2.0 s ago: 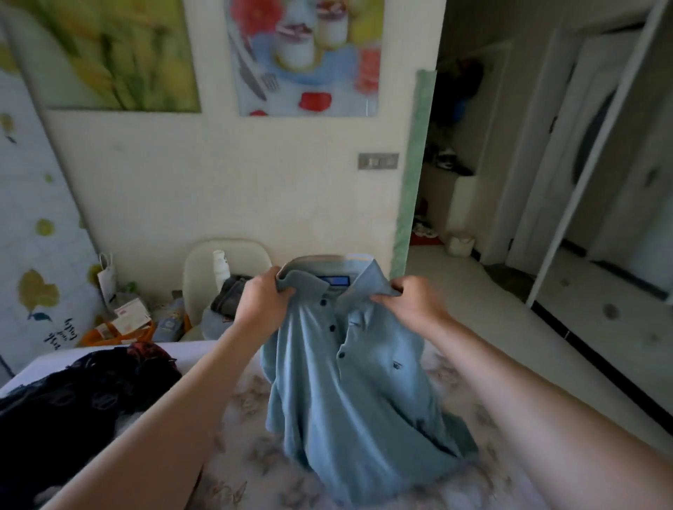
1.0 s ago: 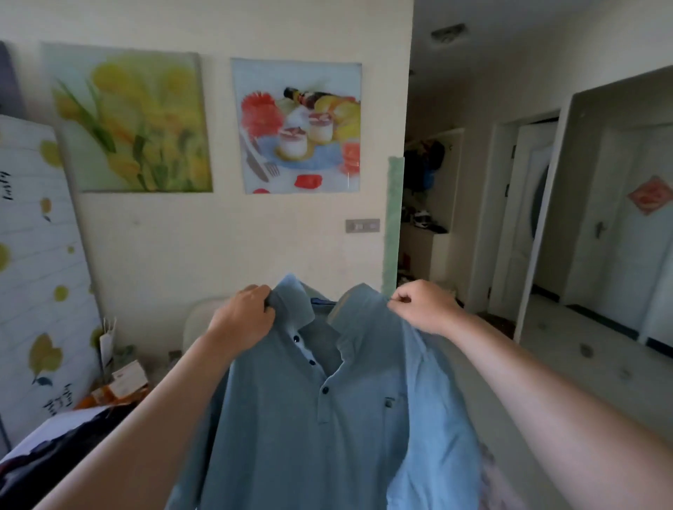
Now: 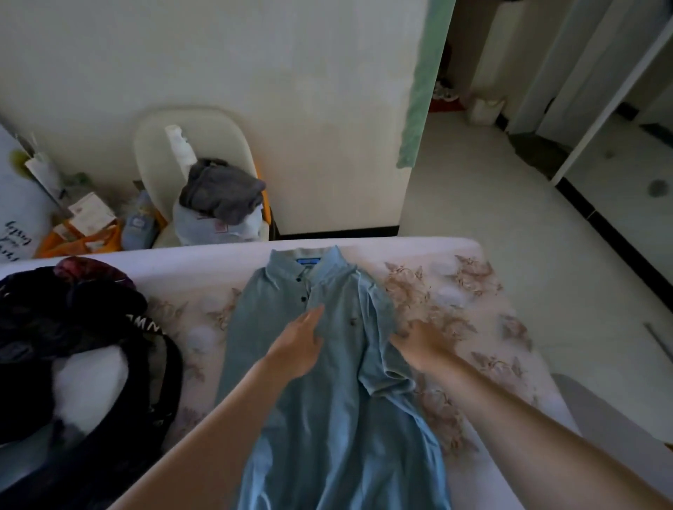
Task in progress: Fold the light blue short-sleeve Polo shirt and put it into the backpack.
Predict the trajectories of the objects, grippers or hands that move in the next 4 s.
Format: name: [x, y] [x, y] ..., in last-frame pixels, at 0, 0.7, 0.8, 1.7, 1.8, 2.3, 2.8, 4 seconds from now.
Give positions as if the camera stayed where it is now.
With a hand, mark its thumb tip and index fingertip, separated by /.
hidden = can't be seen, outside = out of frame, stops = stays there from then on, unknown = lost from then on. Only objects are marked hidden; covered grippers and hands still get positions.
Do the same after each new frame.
light blue polo shirt: [331, 400] [331, 400] [331, 400] [344, 393] [345, 392] [331, 391] [322, 389] [314, 392]
left hand: [319, 333]/[321, 300] [359, 373]/[352, 338] [350, 368]/[346, 336] [314, 362]/[316, 369] [289, 348]/[295, 337] [250, 308]/[257, 299] [272, 361]/[260, 332] [253, 462]/[270, 438]
right hand: [387, 331]/[399, 336] [392, 333]/[377, 313] [379, 360]/[374, 331] [311, 317]/[286, 308] [312, 325]/[299, 304] [293, 286]/[286, 267] [307, 339]/[318, 305] [384, 442]/[386, 442]

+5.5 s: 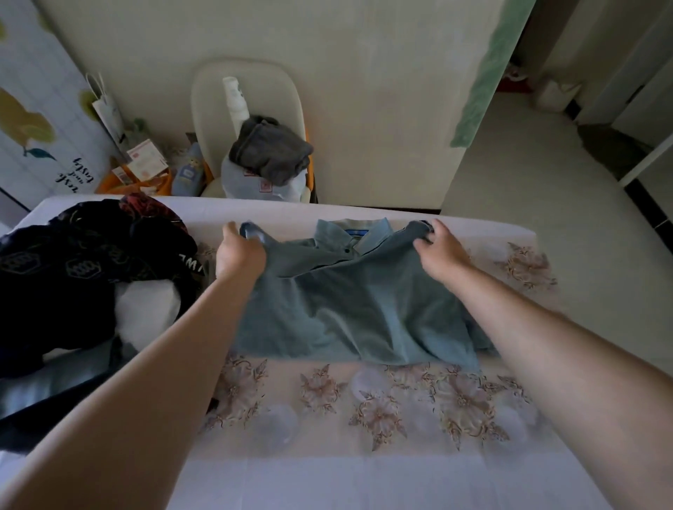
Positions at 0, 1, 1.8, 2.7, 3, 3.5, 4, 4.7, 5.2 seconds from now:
light blue polo shirt: [352, 300] [363, 372] [367, 412] [386, 415] [393, 403] [370, 397] stops
left hand: [249, 234]/[233, 228] [264, 449]/[280, 449] [344, 500]/[350, 498] [361, 332]/[373, 319] [363, 318]/[387, 284] [293, 348]/[300, 323] [271, 416]/[271, 383] [172, 484]/[178, 464] [331, 487]/[340, 457]
right hand: [421, 238]/[429, 223] [409, 445]/[392, 432] [552, 501]/[560, 491] [494, 350]/[485, 353] [508, 345]/[512, 313] [360, 352]/[354, 323] [324, 413]/[324, 375] outside/[321, 451] outside/[522, 483]

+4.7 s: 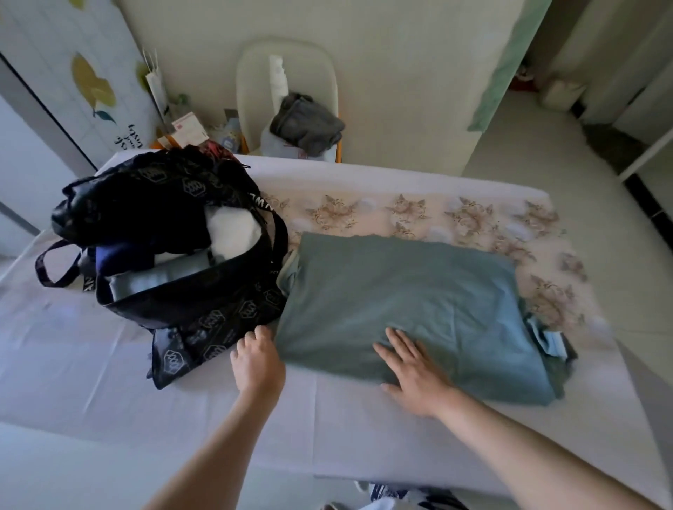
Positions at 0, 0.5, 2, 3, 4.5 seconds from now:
light blue polo shirt: [410, 313] [410, 313] [417, 317] [393, 314] [382, 307]
left hand: [263, 355]/[266, 342] [391, 357]/[396, 341] [586, 397]/[566, 376] [495, 339]/[492, 327] [498, 328]/[535, 315]
right hand: [382, 381]/[377, 341] [525, 379]/[540, 360] [596, 358]/[607, 363] [526, 369]/[538, 373] [515, 364]/[511, 342]

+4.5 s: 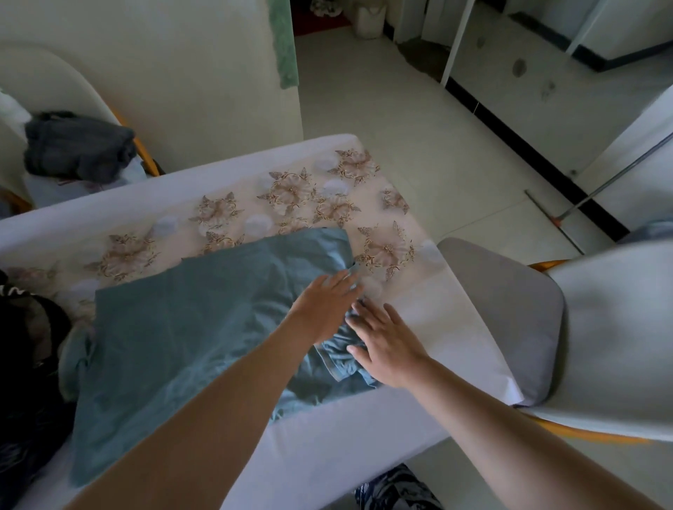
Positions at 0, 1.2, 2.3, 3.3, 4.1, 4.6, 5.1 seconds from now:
light blue polo shirt: [216, 342] [194, 353] [255, 339] [229, 362] [250, 345] [248, 344] [268, 330]
left hand: [333, 305]/[360, 276] [188, 363]/[211, 323] [143, 392]/[107, 388] [125, 421]/[92, 400] [181, 422]/[174, 416] [164, 431]/[166, 422] [231, 353]/[219, 353]
right hand: [349, 343]/[349, 314] [262, 355]/[254, 350] [181, 359]/[171, 357] [127, 357]/[104, 389] [169, 356]/[142, 377] [173, 350]/[138, 375] [250, 271]/[247, 278]

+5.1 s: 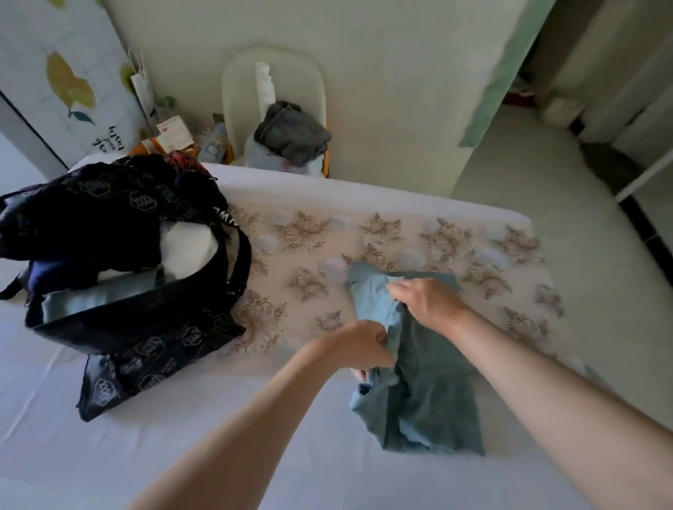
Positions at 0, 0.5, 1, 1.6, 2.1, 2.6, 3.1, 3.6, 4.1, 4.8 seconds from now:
light blue polo shirt: [415, 358] [421, 358] [413, 352] [418, 359] [416, 348] [411, 349] [412, 348] [414, 339] [399, 335] [397, 345]
left hand: [386, 360]/[377, 355] [415, 390]/[423, 353] [425, 450]/[428, 381] [409, 408]/[401, 417] [420, 409]/[427, 371] [388, 408]/[397, 355] [379, 356]/[369, 362] [413, 337]/[418, 311] [386, 324]/[368, 299] [360, 336]/[384, 324]
right hand: [412, 298]/[409, 302] [450, 367]/[462, 372] [435, 403]/[435, 370] [456, 434]/[443, 419] [454, 351]/[458, 347] [419, 408]/[427, 353] [445, 378]/[441, 362] [434, 323]/[433, 313] [418, 326]/[416, 301] [395, 360]/[393, 297]

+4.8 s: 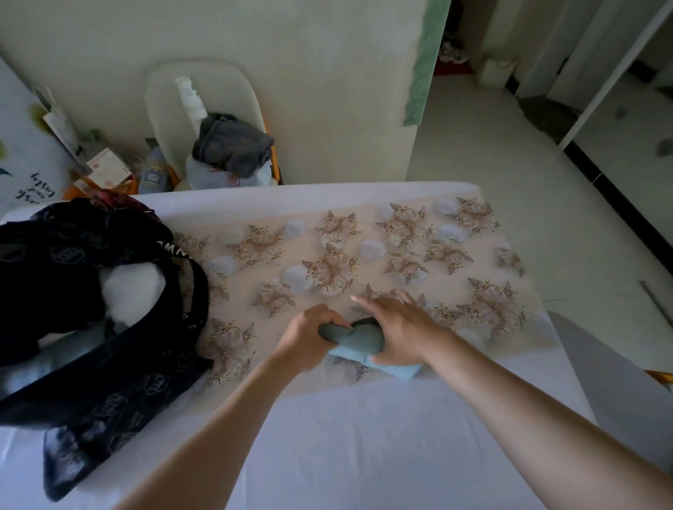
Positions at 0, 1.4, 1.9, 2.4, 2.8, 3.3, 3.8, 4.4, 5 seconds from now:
light blue polo shirt: [368, 343] [270, 377] [43, 330] [37, 359] [101, 274] [104, 299] [106, 298] [65, 336] [84, 342]
left hand: [330, 343]/[349, 327] [241, 385]/[248, 353] outside outside/[7, 325] [60, 318]/[79, 290] [13, 281]/[35, 260] outside [7, 402]/[16, 410] [28, 354]/[29, 328]
right hand: [369, 358]/[356, 296] [292, 386]/[272, 358] [45, 319]/[7, 295] [32, 349]/[26, 326] [73, 255]/[77, 240] [70, 283]/[71, 247] [66, 292]/[78, 267] [46, 330]/[35, 318] [96, 332]/[99, 306]

